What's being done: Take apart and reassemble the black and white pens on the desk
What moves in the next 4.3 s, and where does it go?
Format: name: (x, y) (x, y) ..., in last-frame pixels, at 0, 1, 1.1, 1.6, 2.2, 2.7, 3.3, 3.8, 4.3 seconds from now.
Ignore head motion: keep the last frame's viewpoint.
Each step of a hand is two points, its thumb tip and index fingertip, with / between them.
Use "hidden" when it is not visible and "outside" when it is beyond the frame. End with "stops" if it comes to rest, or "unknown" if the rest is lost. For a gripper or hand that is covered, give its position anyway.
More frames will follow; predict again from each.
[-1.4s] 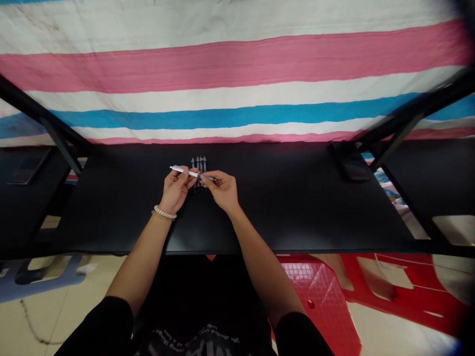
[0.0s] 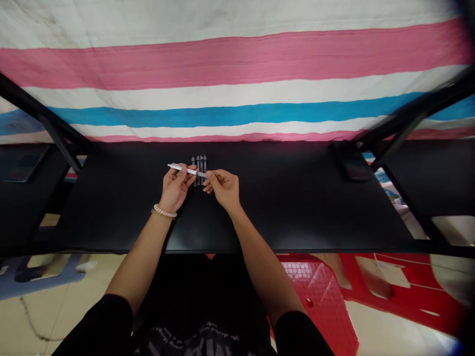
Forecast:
white pen: (188, 170) (185, 170) (188, 170) (188, 170) (179, 183) (172, 183) (158, 172) (163, 168) (161, 169)
black pen: (206, 166) (206, 166) (206, 166) (206, 166) (206, 166) (206, 166) (206, 166) (206, 170) (216, 168)
left hand: (187, 166)/(185, 167) (184, 165)/(182, 166) (185, 165)/(183, 167) (187, 166)/(185, 167) (154, 160)/(166, 182) (147, 161)/(157, 184) (137, 157)/(148, 168) (173, 174)/(171, 169) (171, 177)/(168, 172)
right hand: (205, 170)/(203, 175) (203, 173)/(203, 176) (204, 172)/(203, 179) (202, 175)/(202, 179) (215, 164)/(211, 177) (211, 167)/(210, 180) (206, 182)/(203, 183) (209, 184)/(206, 185) (217, 176)/(217, 172)

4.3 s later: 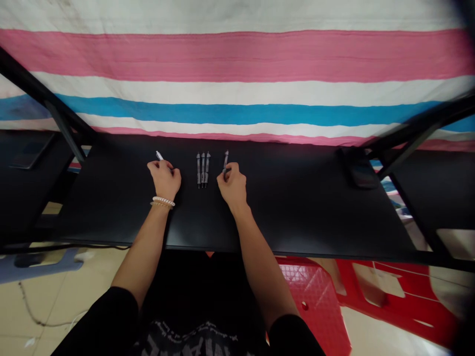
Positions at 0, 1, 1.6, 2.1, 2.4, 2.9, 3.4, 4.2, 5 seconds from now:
black pen: (225, 166) (197, 167) (198, 166) (197, 166) (193, 162) (194, 164) (200, 167) (194, 166) (194, 166)
left hand: (175, 173)/(173, 167) (189, 159)/(188, 163) (189, 160)/(188, 162) (189, 161)/(188, 163) (180, 156)/(180, 160) (178, 155)/(180, 160) (191, 161)/(190, 164) stops
right hand: (222, 174)/(222, 170) (210, 170)/(202, 173) (209, 170)/(206, 169) (209, 172)/(209, 166) (216, 167)/(215, 165) (214, 169)/(214, 168) (207, 174)/(207, 171) (206, 175)/(205, 176) (205, 177)/(202, 180)

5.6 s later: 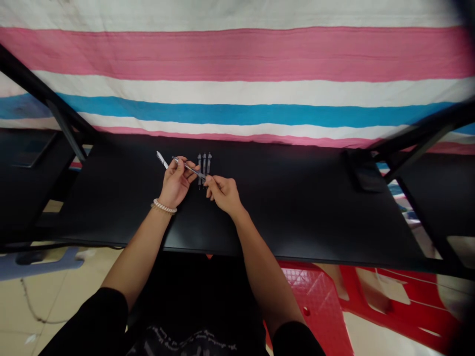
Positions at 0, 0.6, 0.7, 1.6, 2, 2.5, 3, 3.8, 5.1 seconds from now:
black pen: (191, 169) (191, 169) (192, 169) (179, 183) (162, 173) (154, 171) (156, 169) (162, 164) (162, 164)
black pen: (209, 168) (209, 168) (209, 168) (209, 168) (209, 168) (209, 168) (212, 170) (195, 167) (193, 170)
left hand: (184, 158)/(185, 161) (184, 158)/(186, 160) (184, 159)/(186, 161) (159, 158)/(168, 170) (134, 149)/(150, 166) (123, 152)/(141, 165) unknown
right hand: (206, 177)/(204, 190) (205, 177)/(204, 191) (205, 176)/(206, 194) (217, 168)/(212, 181) (207, 179)/(207, 179) (207, 178)/(206, 178) (211, 181)/(210, 179) (204, 177)/(208, 176) (206, 177)/(206, 171)

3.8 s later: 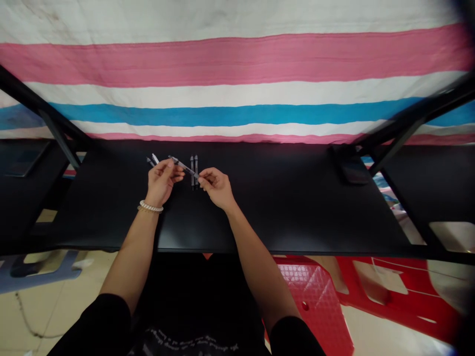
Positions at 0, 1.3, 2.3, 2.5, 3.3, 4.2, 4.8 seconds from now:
black pen: (185, 167) (182, 170) (178, 166) (178, 168) (180, 169) (175, 177) (169, 184)
left hand: (172, 161)/(175, 161) (175, 161)/(177, 164) (166, 156)/(169, 162) (172, 158)/(174, 163) (172, 158)/(174, 163) (157, 156)/(167, 166) (151, 161)/(158, 173)

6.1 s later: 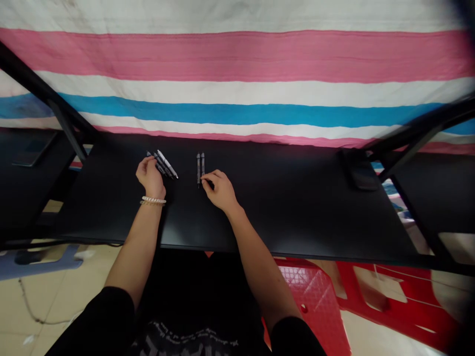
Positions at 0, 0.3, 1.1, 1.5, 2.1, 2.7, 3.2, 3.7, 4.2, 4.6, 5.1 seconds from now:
black pen: (203, 167) (205, 169) (192, 166) (193, 166) (192, 166) (186, 161) (185, 161) (193, 167) stops
left hand: (154, 160)/(154, 160) (154, 161)/(151, 160) (188, 161)/(188, 162) (188, 159)/(185, 166) (186, 157)/(183, 163) (177, 154)/(177, 161) (172, 153)/(174, 159) (186, 158)/(185, 164) stops
right hand: (204, 180)/(200, 180) (206, 180)/(206, 180) (207, 170)/(202, 180) (204, 172)/(203, 170) (206, 171)/(203, 169) (208, 170)/(208, 169) (208, 171)/(209, 170) (204, 174)/(205, 174) (206, 172)/(206, 174) (206, 172)/(207, 174) (207, 173)/(206, 179)

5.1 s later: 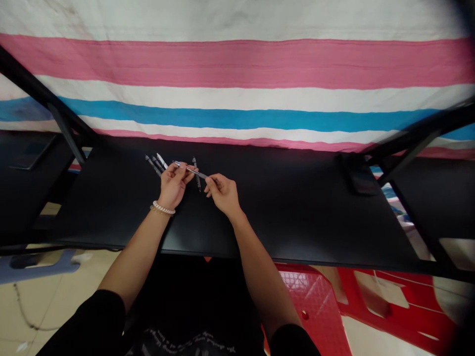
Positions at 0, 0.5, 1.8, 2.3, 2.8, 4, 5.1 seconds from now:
black pen: (192, 171) (177, 181) (146, 179) (155, 176) stops
left hand: (186, 163)/(185, 166) (163, 155)/(173, 171) (140, 163)/(127, 169) (163, 177)/(150, 174) (200, 159)/(200, 162) (198, 161)/(196, 164) (193, 159)/(191, 164)
right hand: (206, 177)/(205, 183) (206, 177)/(204, 184) (193, 192)/(192, 187) (204, 181)/(203, 178) (217, 169)/(210, 174) (212, 172)/(210, 171) (214, 171)/(214, 169)

